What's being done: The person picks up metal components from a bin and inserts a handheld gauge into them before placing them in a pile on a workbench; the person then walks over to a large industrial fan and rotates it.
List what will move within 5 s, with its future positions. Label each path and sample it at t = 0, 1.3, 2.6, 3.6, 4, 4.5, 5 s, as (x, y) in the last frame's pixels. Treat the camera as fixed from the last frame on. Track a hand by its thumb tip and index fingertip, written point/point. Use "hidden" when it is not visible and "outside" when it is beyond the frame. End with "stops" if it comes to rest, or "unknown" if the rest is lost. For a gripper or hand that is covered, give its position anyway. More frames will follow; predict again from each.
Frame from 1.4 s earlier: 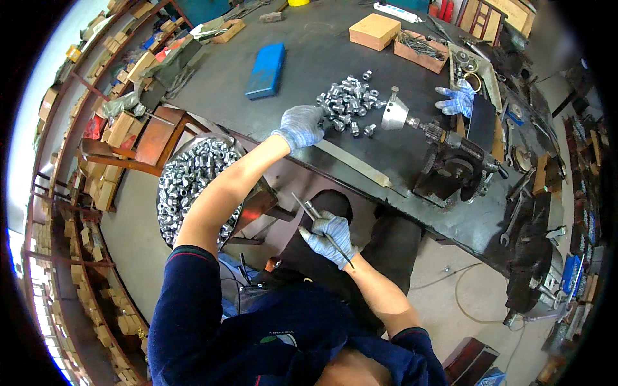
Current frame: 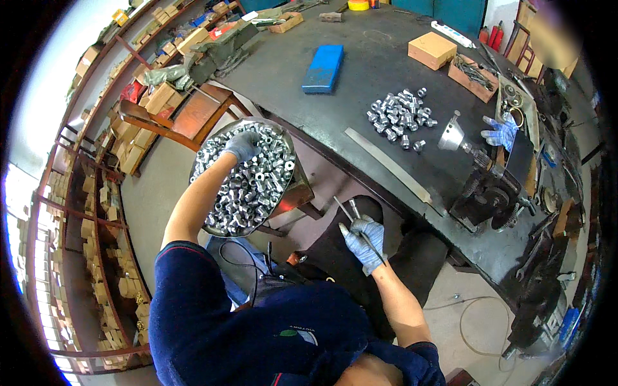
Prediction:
small silver metal fitting: hidden (332, 194) (321, 184) (341, 159) (393, 137) hidden hidden
left hand: (257, 149)/(257, 143) (332, 201)/(336, 193) (320, 186)/(324, 180) (350, 168)/(345, 157) (386, 147)/(387, 141) (379, 145)/(380, 134) (250, 148)/(250, 143)

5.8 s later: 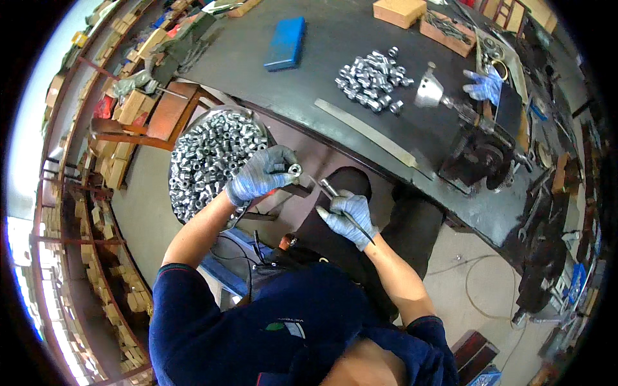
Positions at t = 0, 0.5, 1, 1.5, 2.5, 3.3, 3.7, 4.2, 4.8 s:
cylindrical metal plug gauge: (329, 188) (320, 193) (322, 192) (341, 187) (339, 194) (332, 183) (341, 187) (346, 183) (346, 183)
small silver metal fitting: (295, 171) (307, 183) (312, 181) (297, 166) (298, 157) (320, 174) (355, 90) hidden hidden
left hand: (295, 176)/(295, 167) (312, 190)/(315, 181) (316, 188)/(319, 181) (298, 172)/(300, 163) (301, 166)/(300, 156) (325, 180)/(326, 169) (357, 101)/(352, 87) (268, 101)/(268, 91) (242, 135)/(237, 132)
right hand: (320, 212)/(338, 216) (315, 219)/(331, 219) (317, 215)/(330, 216) (328, 217)/(343, 219) (326, 218)/(341, 222) (320, 204)/(336, 207) (328, 208)/(340, 210) (332, 205)/(345, 210) (333, 204)/(343, 209)

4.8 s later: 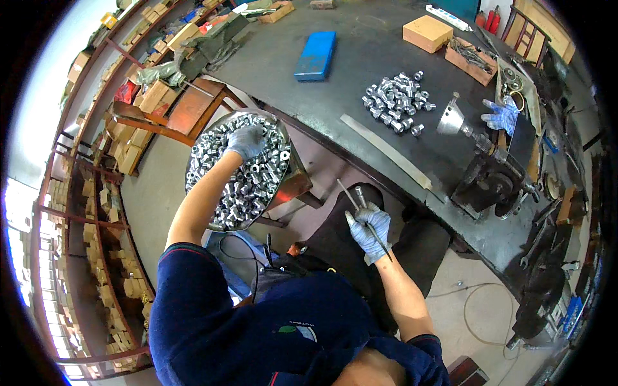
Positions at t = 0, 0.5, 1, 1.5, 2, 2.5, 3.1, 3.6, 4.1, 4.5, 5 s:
thin round metal file: (365, 219) (363, 220) (356, 227) (355, 231) (355, 236) (352, 227) (371, 222) (369, 221) (372, 220) (360, 220) (363, 223)
cylindrical metal plug gauge: (361, 198) (357, 199) (346, 204) (341, 205) (340, 205) (345, 204) (368, 197) (362, 196) (362, 192) (356, 214) (357, 203)
small silver metal fitting: hidden hidden (312, 188) (326, 196) (330, 194) (336, 194) (316, 172) (319, 176) (327, 179) (335, 162) (368, 124)
left hand: (264, 140)/(259, 137) (263, 141)/(255, 141) (303, 176)/(317, 178) (325, 186)/(325, 197) (332, 189)/(330, 192) (338, 194)/(338, 190) (317, 177)/(319, 167) (321, 180)/(322, 173) (329, 183)/(332, 175) (336, 172)/(336, 163) (374, 130)/(365, 126)
right hand: (347, 217)/(356, 222) (343, 218)/(353, 223) (334, 226)/(351, 231) (331, 229)/(347, 233) (331, 229)/(348, 233) (332, 224)/(347, 226) (350, 219)/(359, 223) (347, 215)/(355, 220) (345, 212)/(354, 218) (342, 227)/(360, 234) (343, 219)/(357, 228)

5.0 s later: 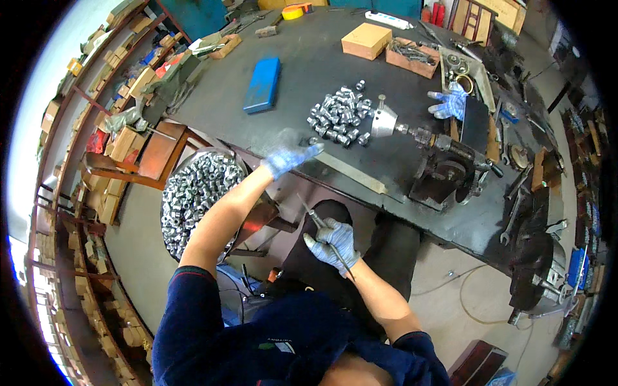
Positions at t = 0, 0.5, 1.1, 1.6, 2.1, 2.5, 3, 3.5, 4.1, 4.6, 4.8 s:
thin round metal file: (326, 238) (331, 233) (331, 234) (332, 234) (320, 239) (322, 246) (315, 245) (319, 244) (328, 242) (332, 233) (329, 234)
cylindrical metal plug gauge: (317, 220) (324, 214) (323, 215) (323, 214) (309, 221) (304, 222) (301, 228) (301, 225) (312, 217) (325, 215) (321, 215)
small silver metal fitting: hidden hidden hidden hidden (273, 206) (285, 211) (292, 221) (289, 214) (282, 211) (306, 163) (324, 122)
left hand: (321, 148)/(312, 145) (301, 119)/(298, 112) (205, 203)/(204, 188) (214, 198)/(212, 189) (270, 209)/(276, 204) (285, 216)/(287, 208) (287, 230)/(293, 216) (292, 216)/(291, 210) (284, 210)/(285, 206) (308, 168)/(307, 159) (326, 130)/(323, 118)
right hand: (306, 238)/(322, 243) (309, 233)/(324, 238) (314, 234)/(323, 238) (313, 235)/(322, 238) (302, 244)/(315, 245) (299, 248)/(315, 249) (294, 249)/(311, 250) (298, 246)/(312, 247) (301, 243)/(314, 245) (310, 235)/(323, 238) (311, 236)/(325, 240)

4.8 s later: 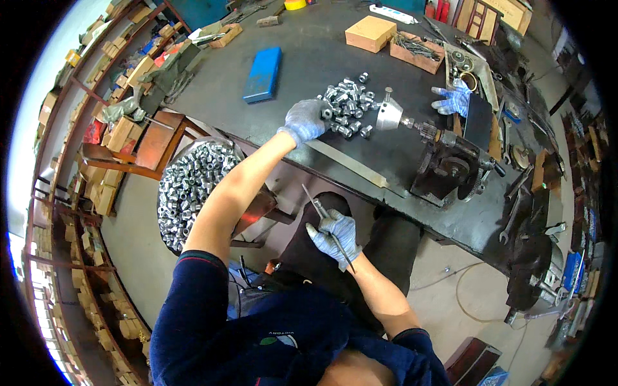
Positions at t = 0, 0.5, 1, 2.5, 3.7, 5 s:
thin round metal file: (328, 228) (331, 229) (331, 228) (318, 239) (328, 232) (337, 224)
cylindrical metal plug gauge: (321, 208) (324, 208) (323, 206) (302, 218) (316, 210) (331, 203)
small silver metal fitting: hidden hidden hidden (292, 210) (283, 196) hidden
left hand: (328, 122)/(326, 110) (224, 163)/(226, 150) (215, 193)/(212, 181) (293, 208)/(294, 205) (286, 201)/(285, 194) (223, 166)/(226, 156)
right hand: (310, 229)/(324, 234) (310, 229)/(324, 233) (313, 227)/(322, 231) (297, 240)/(312, 240) (304, 233)/(317, 236) (317, 223)/(327, 226)

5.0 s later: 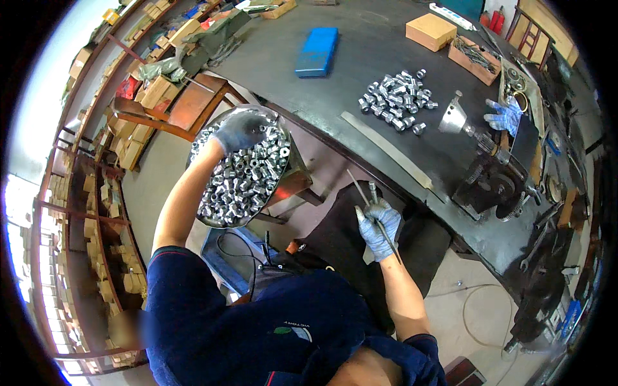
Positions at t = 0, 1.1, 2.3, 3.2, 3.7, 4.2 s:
thin round metal file: (375, 216) (361, 225) (365, 221) (373, 202) (370, 215) (374, 220)
cylindrical metal plug gauge: (374, 193) (350, 199) (354, 197) (372, 197) stops
small silver metal fitting: hidden (329, 181) (335, 173) (345, 139) (366, 73) hidden
left hand: (267, 135)/(271, 126) (329, 187)/(332, 178) (337, 180)/(338, 172) (350, 146)/(351, 136) (367, 77)/(367, 69) (382, 79)/(380, 72)
right hand: (355, 211)/(365, 216) (338, 222)/(352, 227) (344, 219)/(353, 223) (354, 211)/(367, 218) (350, 210)/(362, 220) (352, 208)/(361, 219)

